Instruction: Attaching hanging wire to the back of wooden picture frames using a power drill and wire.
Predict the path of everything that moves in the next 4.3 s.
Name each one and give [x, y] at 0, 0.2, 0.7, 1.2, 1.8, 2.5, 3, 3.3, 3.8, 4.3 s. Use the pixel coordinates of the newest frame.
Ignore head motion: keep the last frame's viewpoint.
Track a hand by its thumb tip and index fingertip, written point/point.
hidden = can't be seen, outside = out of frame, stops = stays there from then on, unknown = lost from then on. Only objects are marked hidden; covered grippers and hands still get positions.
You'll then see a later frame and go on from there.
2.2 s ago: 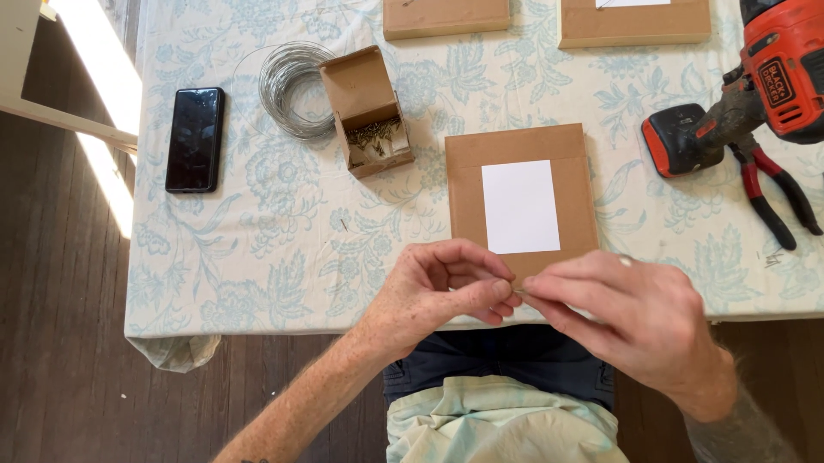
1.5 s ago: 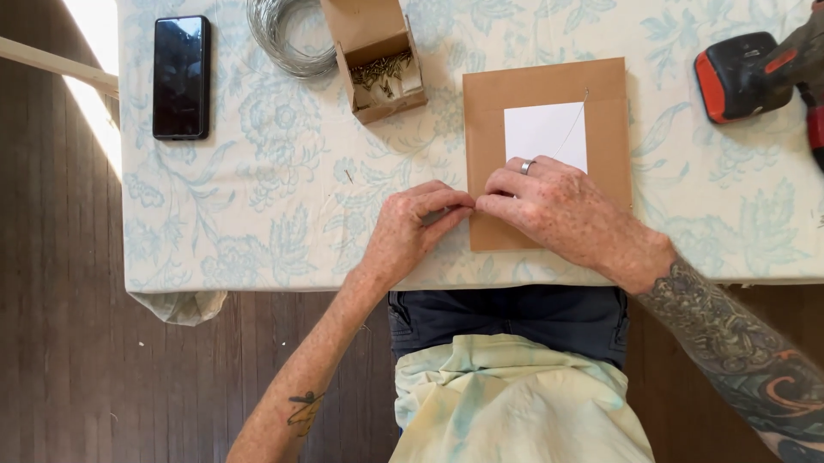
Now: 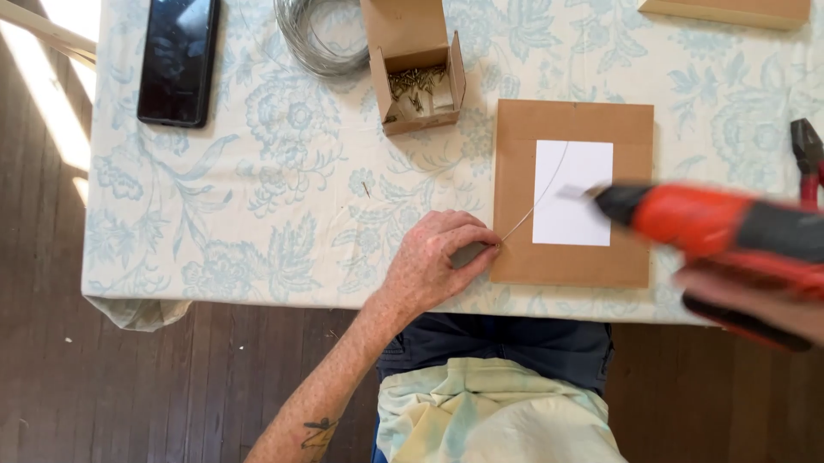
orange and black cordless drill: [734, 238] [644, 271] [598, 261] [591, 248] [569, 232] [581, 215] [584, 216] [590, 214] [588, 216] [597, 245]
short piece of hanging wire: [543, 195] [547, 192] [552, 189] [568, 183] [563, 178] [524, 197] [521, 196] [512, 204] [515, 194] hidden
left hand: [495, 247]/[496, 241] [497, 242]/[498, 237] [498, 243]/[501, 238] [498, 243]/[499, 237] [496, 243]/[482, 211] [494, 242]/[477, 208] [493, 242]/[476, 208] [493, 241]/[476, 208] [495, 242]/[474, 207] [506, 243]/[485, 211]
right hand: [689, 274]/[669, 200] [609, 304]/[588, 251] [584, 293]/[566, 261] [570, 284]/[553, 243] [587, 261]/[565, 219] [602, 247]/[581, 203] [601, 247]/[574, 202] [603, 247]/[580, 204] [599, 256]/[572, 205] [580, 279]/[565, 248]

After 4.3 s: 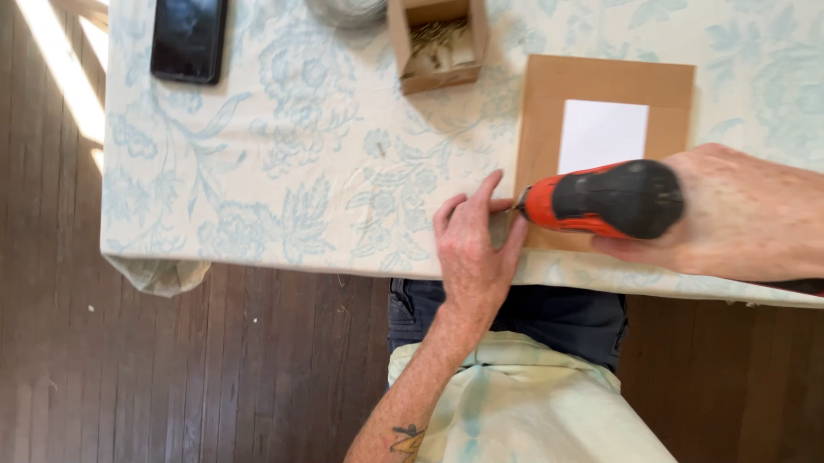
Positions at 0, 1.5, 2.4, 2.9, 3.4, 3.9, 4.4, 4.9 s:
orange and black cordless drill: [618, 206] outside outside stops
short piece of hanging wire: hidden [530, 137] [530, 137] [530, 137] [530, 137] [529, 128] [549, 121] [601, 176]
small brass screw: hidden hidden hidden hidden hidden [545, 49] [576, 52] [681, 112]
left hand: [520, 213]/[500, 179] [450, 35]/[439, 41] [431, 33]/[432, 46] [537, 79]/[547, 74] [535, 94]/[519, 67] [554, 60]/[543, 39] [582, 64]/[573, 41] [671, 124]/[676, 100]
right hand: [598, 247]/[582, 217] outside unknown

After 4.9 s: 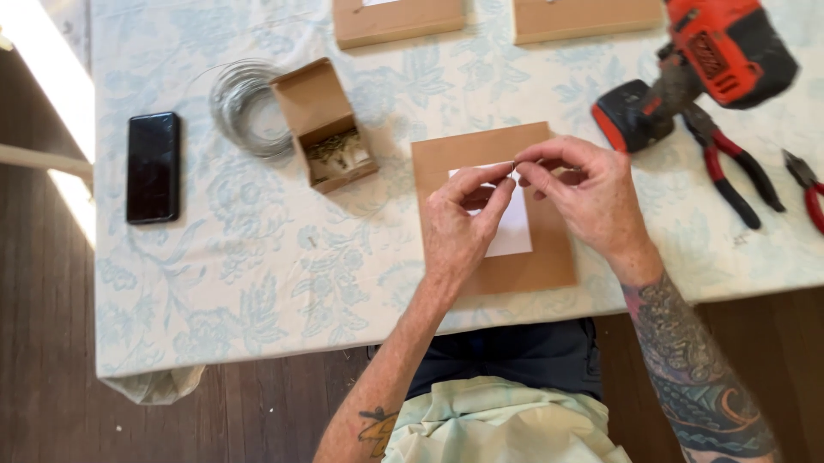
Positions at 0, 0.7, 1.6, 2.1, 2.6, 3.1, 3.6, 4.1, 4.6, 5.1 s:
short piece of hanging wire: [496, 225] [453, 272] [464, 269] [465, 269] [461, 273] [462, 276] [458, 277] stops
small brass screw: [515, 171] [556, 220] hidden hidden [569, 240] stops
left hand: [512, 182]/[508, 163] [552, 227]/[554, 217] [556, 240]/[557, 227] [559, 244]/[560, 234] [558, 248]/[561, 244] [560, 253]/[564, 245] stops
right hand: [517, 165]/[518, 156] [559, 203]/[569, 225] [573, 227]/[571, 224] [576, 236]/[573, 229] [584, 242]/[583, 242] [580, 245]/[580, 244] [579, 249]/[583, 249] [581, 252]/[578, 247] [576, 245]/[575, 240] [580, 249]/[569, 243]

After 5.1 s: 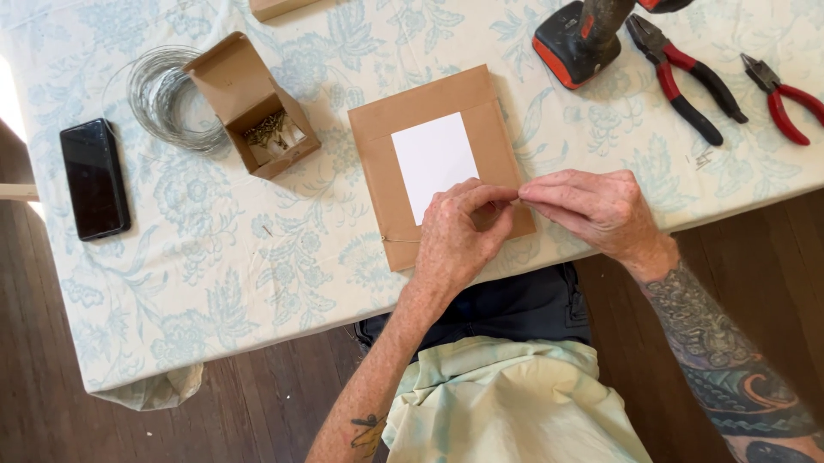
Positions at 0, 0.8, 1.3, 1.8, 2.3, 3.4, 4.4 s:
orange and black cordless drill: [599, 19] [599, 19] [599, 19] [599, 19] [599, 49] [574, 191] [573, 201]
right hand: [529, 198]/[516, 193] [529, 197]/[522, 190] [525, 194]/[523, 187] [533, 196]/[529, 191] [562, 46]/[585, 39] [584, 227]/[638, 220] [582, 202]/[644, 201]

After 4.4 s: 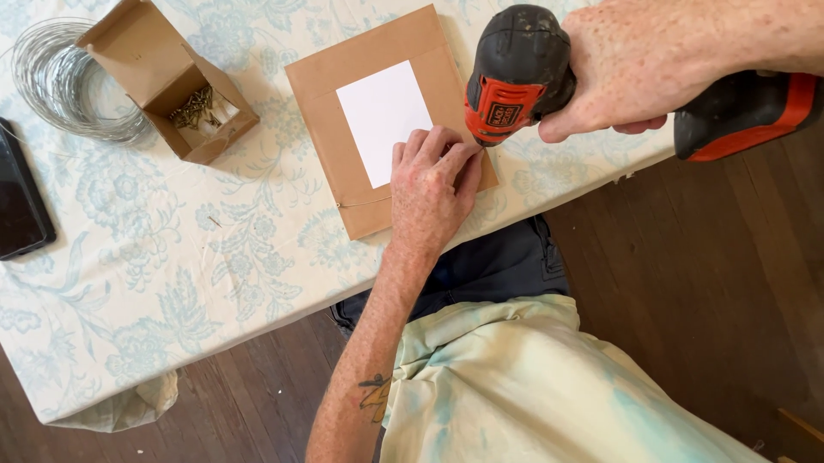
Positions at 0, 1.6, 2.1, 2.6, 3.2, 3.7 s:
orange and black cordless drill: [547, 84] hidden hidden [534, 88] [631, 68] [562, 90]

